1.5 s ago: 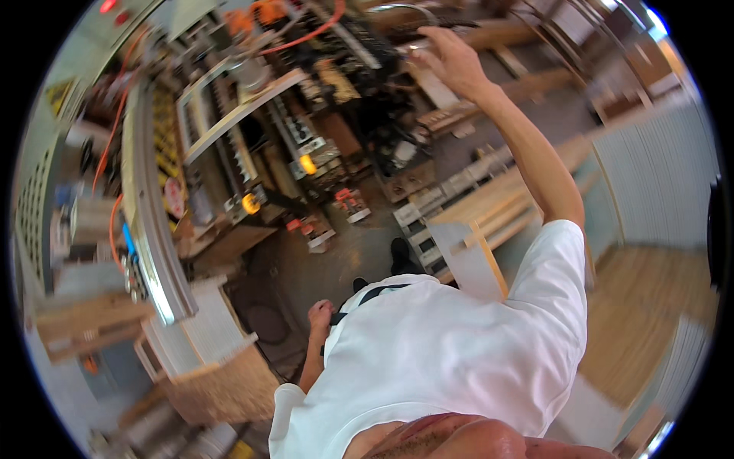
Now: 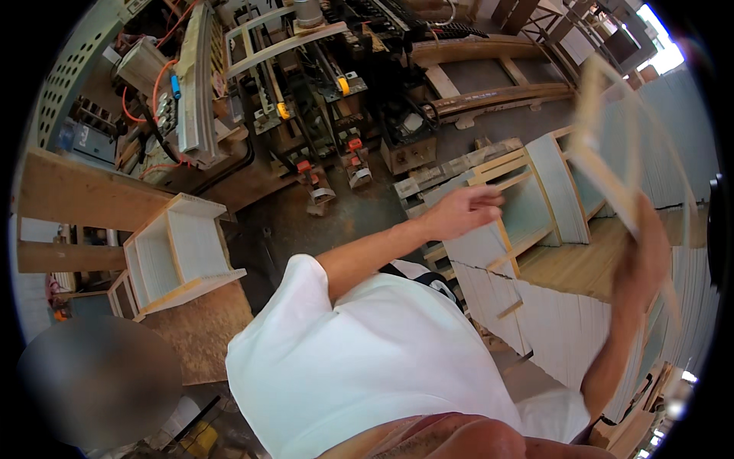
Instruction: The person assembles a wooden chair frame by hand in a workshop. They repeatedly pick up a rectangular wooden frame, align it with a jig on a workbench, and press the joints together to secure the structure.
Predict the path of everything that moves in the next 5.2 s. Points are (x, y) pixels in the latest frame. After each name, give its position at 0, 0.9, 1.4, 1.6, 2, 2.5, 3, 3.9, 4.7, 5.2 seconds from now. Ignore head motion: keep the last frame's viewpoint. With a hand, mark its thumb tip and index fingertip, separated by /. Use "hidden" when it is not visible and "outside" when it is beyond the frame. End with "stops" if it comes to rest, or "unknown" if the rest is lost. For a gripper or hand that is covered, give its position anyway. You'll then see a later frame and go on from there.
rectangular wooden frame: (281, 40) (281, 40) (281, 40) (281, 40) (281, 40) (281, 40) (281, 40) (280, 37) (321, 120) (339, 236)
rectangular wooden frame: (633, 178) (310, 80) (311, 76) (310, 71) (306, 73) (301, 73) (293, 53) (276, 30) (273, 36) (275, 36)
left hand: (497, 211)/(498, 199) (262, 116)/(272, 109) (251, 118)/(260, 114) (248, 119)/(258, 115) (256, 115)/(266, 109) (263, 113)/(270, 106) (253, 89)/(266, 86) (264, 62)/(281, 55) (324, 175)/(334, 167) (320, 258)/(321, 256)
right hand: (641, 232)/(642, 194) (340, 110)/(332, 95) (329, 118)/(326, 103) (328, 115)/(322, 100) (333, 111)/(326, 98) (334, 102)/(327, 89) (320, 76)/(311, 64) (291, 50)/(284, 46) (293, 48)/(289, 47) (287, 50)/(282, 50)

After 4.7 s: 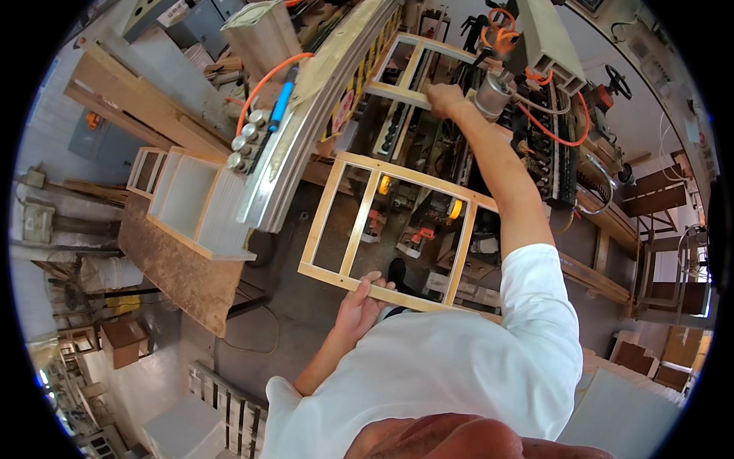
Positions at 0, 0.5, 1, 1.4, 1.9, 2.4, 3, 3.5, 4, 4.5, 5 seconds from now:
rectangular wooden frame: (399, 235) (342, 311) (325, 282) (317, 268) (207, 280) (188, 204) (191, 205) (192, 197) stops
rectangular wooden frame: (430, 76) (431, 76) (429, 75) (428, 76) (429, 74) (446, 87) stops
rectangular wooden frame: hidden hidden hidden hidden hidden hidden hidden hidden outside outside (427, 256)
left hand: (363, 281)/(379, 276) (315, 309)/(318, 308) (329, 292)/(331, 290) (335, 300)/(330, 292) (214, 323)/(209, 313) (160, 223)/(170, 220) (213, 226)/(203, 220) (255, 228)/(241, 213) (417, 386)/(424, 375) outside/(454, 444) (374, 241)/(396, 243)
right hand: (438, 106)/(435, 100) (432, 101)/(427, 95) (436, 101)/(432, 97) (435, 99)/(433, 95) (435, 98)/(438, 79) (395, 218)/(400, 205) (419, 314)/(426, 307) (475, 446)/(488, 449) outside outside (414, 319)/(428, 305)

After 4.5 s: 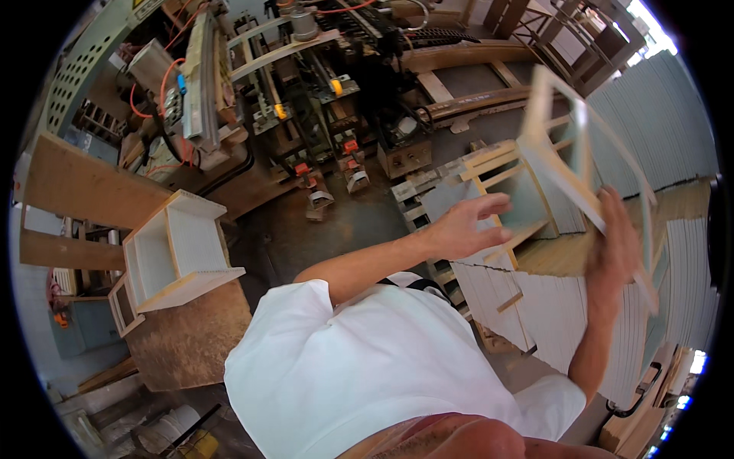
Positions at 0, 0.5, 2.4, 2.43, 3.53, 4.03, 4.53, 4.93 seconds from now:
rectangular wooden frame: (275, 44) (275, 44) (275, 44) (275, 44) (290, 60) (295, 115) (316, 214) (307, 200)
rectangular wooden frame: (587, 178) (325, 100) (268, 30) (267, 31) (269, 31) (265, 39) stops
left hand: (506, 229)/(506, 200) (295, 129)/(312, 122) (258, 74)/(272, 74) (259, 73)/(274, 74) (292, 105)/(300, 101) (309, 177)/(320, 169) (314, 238)/(318, 238) (309, 225)/(312, 225)
right hand: (608, 232)/(607, 192) (364, 144)/(361, 124) (291, 50)/(290, 50) (291, 50)/(290, 50) (287, 56)/(282, 56) (284, 58)/(278, 57) (279, 58)/(267, 54) (277, 60)/(269, 58)

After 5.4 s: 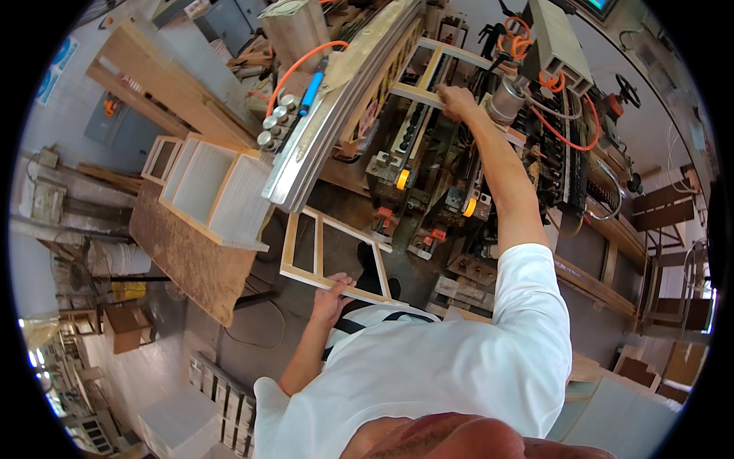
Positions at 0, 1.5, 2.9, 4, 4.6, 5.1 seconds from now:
rectangular wooden frame: (335, 258) (208, 186) stops
rectangular wooden frame: (451, 80) (464, 93) stops
rectangular wooden frame: hidden hidden outside (430, 172) (453, 128) (459, 78)
left hand: (343, 282)/(345, 276) (205, 208)/(204, 209) outside/(455, 448) (383, 175)/(395, 169) (393, 132)/(403, 132) (416, 120)/(429, 124)
right hand: (449, 106)/(441, 91) (422, 316)/(430, 308) outside (437, 230)/(440, 215) (456, 172)/(454, 160) (454, 109)/(450, 105)

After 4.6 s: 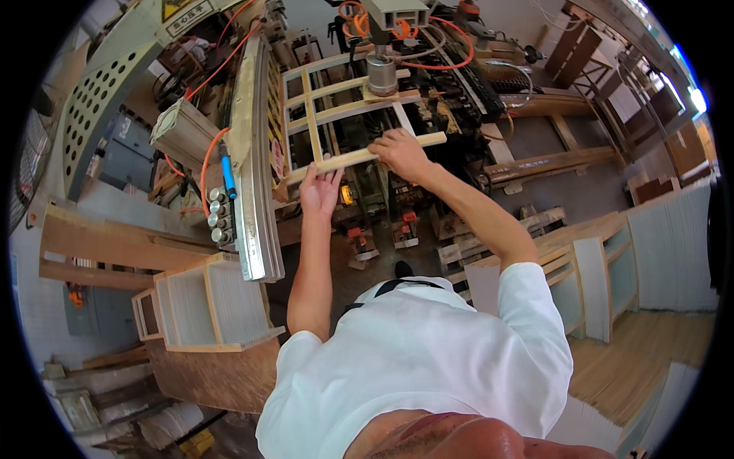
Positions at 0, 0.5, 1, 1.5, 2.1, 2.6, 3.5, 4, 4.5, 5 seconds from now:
rectangular wooden frame: (342, 86) (342, 86) (333, 89) (352, 138) (360, 259) (360, 316) (295, 339) (197, 339) (195, 321) (202, 304)
rectangular wooden frame: (353, 126) (333, 85) (331, 82) (332, 85) (331, 88) (328, 90) (325, 92) (343, 89) stops
left hand: (312, 164)/(319, 159) (323, 142)/(335, 138) (313, 120)/(335, 116) (349, 176)/(361, 171) (366, 310)/(378, 304) (355, 320)/(358, 319) (343, 357)/(338, 349) (194, 370)/(196, 357) (198, 335)/(192, 343) (215, 303)/(204, 305)
right hand: (382, 158)/(374, 150) (346, 112)/(341, 110) (343, 115)/(335, 109) (344, 111)/(337, 110) (345, 111)/(335, 107) (344, 115)/(337, 111) (345, 111)/(333, 99) (324, 195)/(320, 183) (422, 268)/(423, 258) (541, 336)/(549, 330)

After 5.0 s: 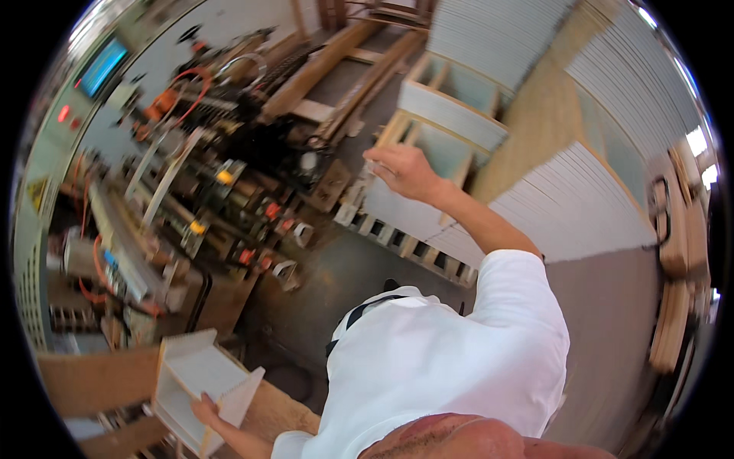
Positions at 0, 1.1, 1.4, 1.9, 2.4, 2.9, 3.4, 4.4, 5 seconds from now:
rectangular wooden frame: (158, 174) (158, 174) (158, 174) (158, 174) (158, 174) (158, 174) (158, 174) (155, 179) (167, 191)
rectangular wooden frame: hidden (486, 98) (303, 154) (201, 204) (189, 203) (184, 195) (176, 193) (150, 175) (150, 178)
left hand: (203, 392)/(200, 403) (425, 203)/(414, 179) (286, 181)/(300, 169) (201, 245)/(204, 234) (191, 247)/(194, 238) (187, 234)/(189, 225) (174, 229)/(178, 223) (155, 205)/(170, 195) (180, 204)/(185, 197)
right hand: (378, 169)/(371, 158) (502, 129)/(484, 103) (313, 188)/(288, 180) (242, 215)/(229, 206) (226, 211)/(214, 205) (219, 195)/(208, 191) (205, 194)/(195, 191) (169, 184)/(166, 185) (170, 183)/(166, 185)

